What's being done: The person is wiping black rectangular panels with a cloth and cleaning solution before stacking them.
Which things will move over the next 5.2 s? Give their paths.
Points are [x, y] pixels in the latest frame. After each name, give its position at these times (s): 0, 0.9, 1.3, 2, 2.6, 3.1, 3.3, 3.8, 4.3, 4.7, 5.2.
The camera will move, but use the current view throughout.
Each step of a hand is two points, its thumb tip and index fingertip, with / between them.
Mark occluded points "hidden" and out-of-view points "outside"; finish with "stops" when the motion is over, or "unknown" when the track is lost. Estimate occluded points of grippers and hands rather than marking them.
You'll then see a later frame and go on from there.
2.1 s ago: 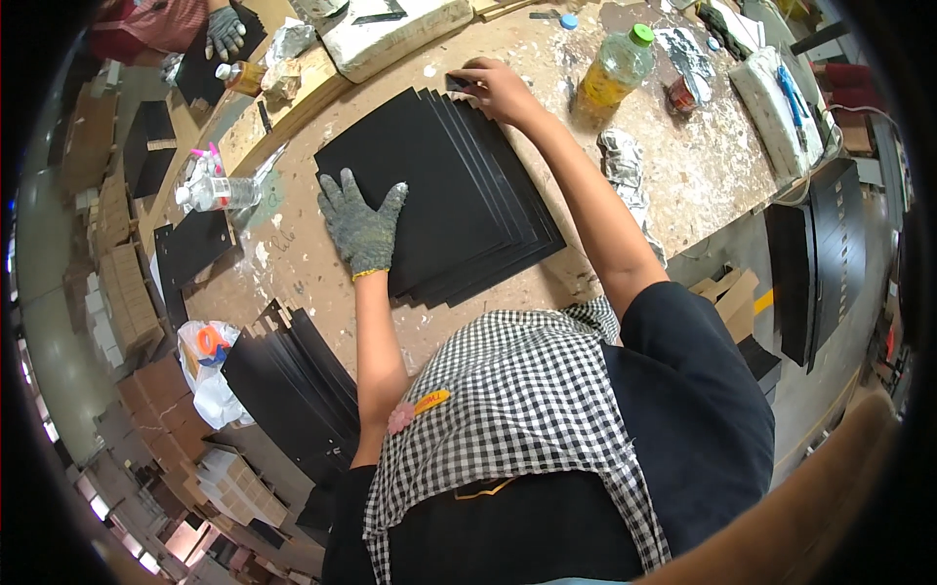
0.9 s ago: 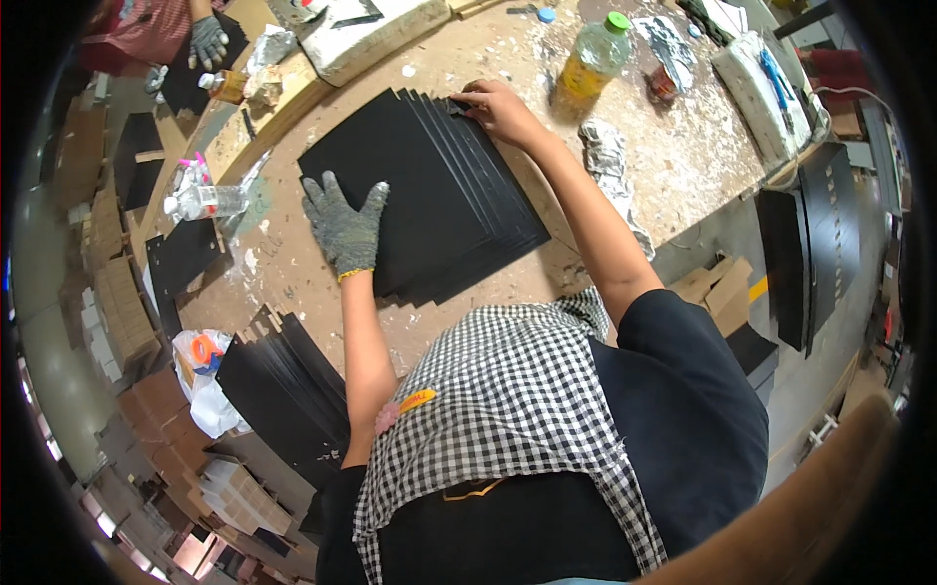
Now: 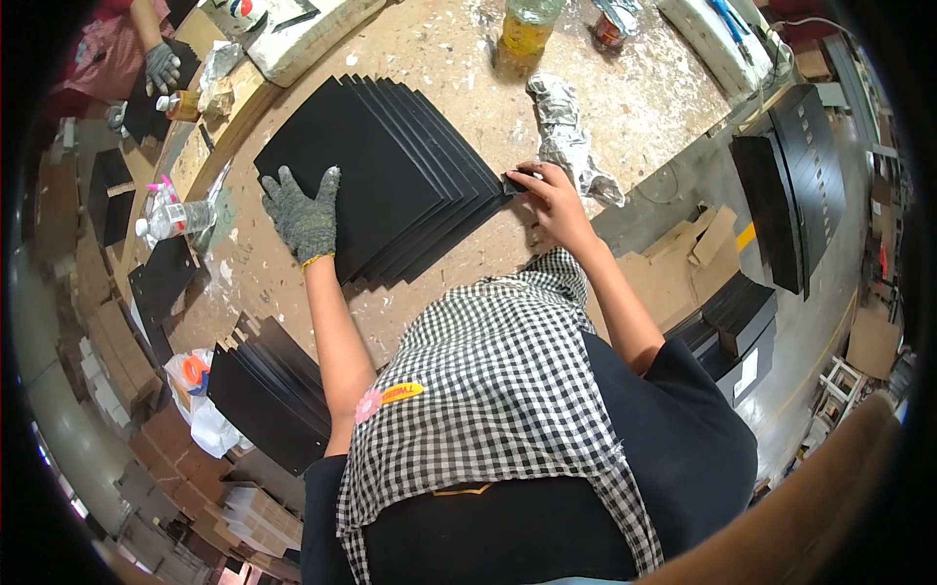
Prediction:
small dark sanding pad: [515, 181] [409, 86] [457, 164] [491, 198] [409, 158] [359, 49] [500, 18] hidden hidden hidden hidden
stained white cloth: [565, 139] [565, 139] [565, 139] [565, 139] [565, 139] [565, 139] [565, 139] [565, 139] [527, 150] [428, 185] [355, 77]
right hand: [526, 198]/[512, 174] [420, 94]/[403, 76] [472, 182]/[451, 160] [506, 210]/[491, 185] [432, 166]/[407, 146] [372, 60]/[358, 35] [507, 32]/outside [666, 7]/[685, 2] [559, 136]/[560, 121] [420, 179]/[415, 158] [348, 54]/[351, 37]

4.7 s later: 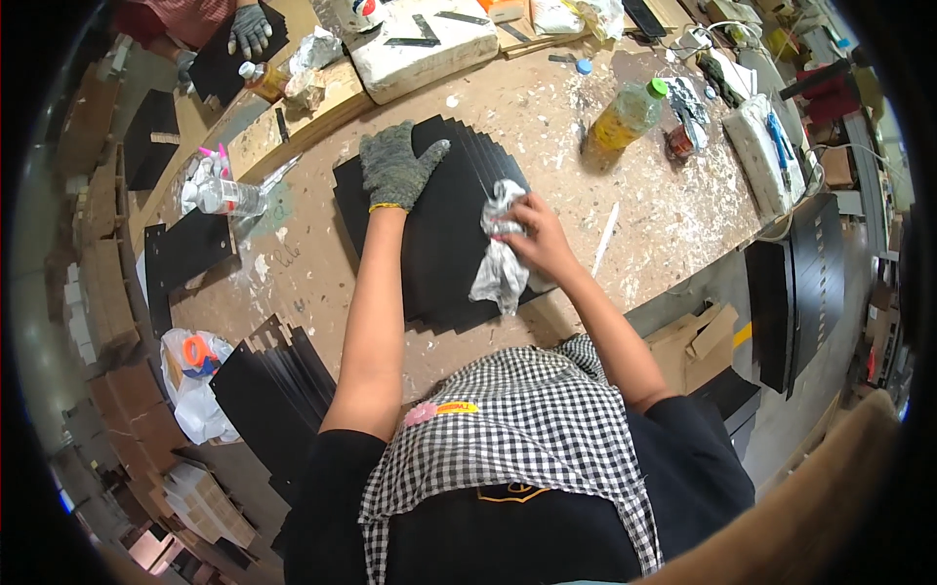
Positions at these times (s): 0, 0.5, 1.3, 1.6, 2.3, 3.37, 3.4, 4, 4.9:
stained white cloth: [502, 246] [453, 123] [603, 295] [516, 245] [503, 120] [532, 236] [534, 238] [507, 176] [530, 205]
left hand: [444, 148]/[404, 125] [423, 140]/[407, 125] [427, 127]/[405, 116] [431, 131]/[404, 123] [421, 138]/[394, 131] [432, 130]/[396, 130] stops
right hand: [496, 238]/[496, 218] [457, 96]/[465, 81] [621, 276]/[621, 259] [514, 247]/[517, 230] [489, 111]/[494, 104] [524, 244]/[526, 227] [525, 245]/[527, 229] [504, 171]/[512, 158] [524, 212]/[523, 197]

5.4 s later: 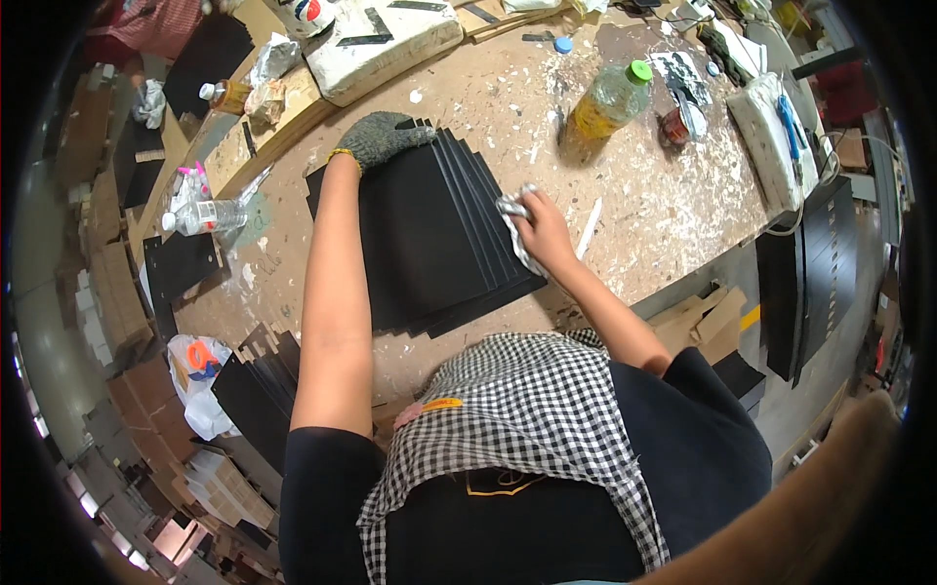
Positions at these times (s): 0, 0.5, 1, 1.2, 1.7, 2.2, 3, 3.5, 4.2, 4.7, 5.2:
stained white cloth: [515, 222] [506, 195] [475, 159] [524, 245] [477, 158] [551, 317] [546, 269] [505, 271] [527, 286] [660, 118] [631, 73]
left hand: [433, 136]/[412, 129] [436, 138]/[413, 128] [436, 138]/[411, 126] [434, 136]/[411, 125] [387, 252]/[320, 241] [391, 248]/[326, 240] [389, 260]/[328, 253] [380, 240]/[315, 232] [375, 234]/[313, 231] [365, 259]/[319, 256] [459, 236]/[429, 203]
right hand: [514, 214]/[517, 201] [504, 183]/[509, 173] [479, 159]/[479, 148] [523, 253]/[522, 244] [481, 163]/[483, 146] [549, 306]/[536, 290] [558, 262]/[546, 230] [508, 258]/[512, 248] [539, 282]/[535, 274] [675, 94]/[673, 79] [631, 64]/[636, 53]

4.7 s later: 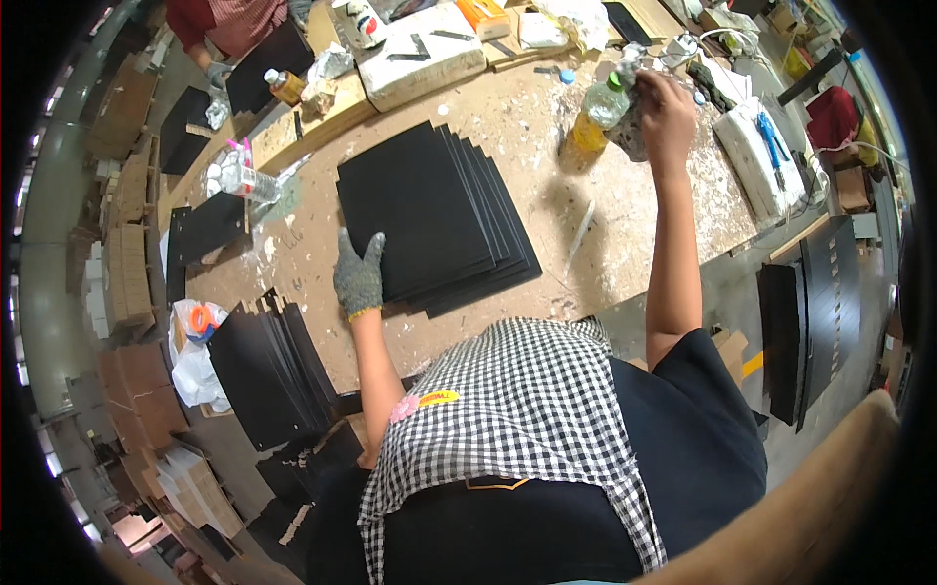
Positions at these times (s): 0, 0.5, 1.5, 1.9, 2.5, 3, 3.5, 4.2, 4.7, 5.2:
stained white cloth: [632, 114] [611, 86] [679, 174] [654, 173] [476, 225] [501, 273] [443, 197] [545, 281] [520, 230] [452, 170]
green-capped bottle of yellow liquid: [599, 116] [591, 113] [674, 115] [609, 153] [579, 157] stops
left hand: [380, 237]/[339, 233] [466, 218]/[443, 187] [389, 215]/[378, 200] [388, 193]/[347, 174] [395, 191]/[343, 180] [397, 187]/[344, 176] [399, 189]/[346, 177] [404, 149]/[362, 131] [436, 141]/[421, 132] [430, 147]/[421, 139]
right hand: [642, 93]/[639, 82] [610, 78]/[614, 69] [686, 137]/[670, 121] [669, 148]/[676, 150] [495, 252]/[474, 229] [527, 284]/[500, 271] [461, 204]/[439, 192] [560, 283]/[552, 268] [536, 248]/[528, 228] [452, 175]/[447, 153]

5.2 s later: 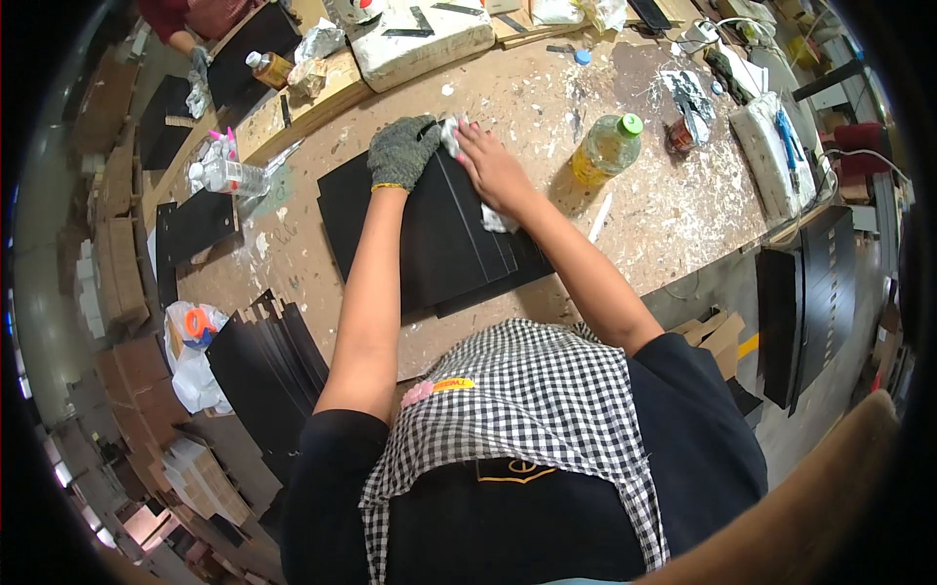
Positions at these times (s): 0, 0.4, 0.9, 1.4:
stained white cloth: [463, 158] [517, 243] [482, 177] [550, 266]
left hand: [438, 131]/[427, 121] [439, 128]/[424, 120] [440, 128]/[427, 123] [452, 118]/[426, 123]
right hand: [463, 164]/[457, 139] [518, 243]/[514, 227] [468, 156]/[474, 151] [547, 241]/[549, 232]

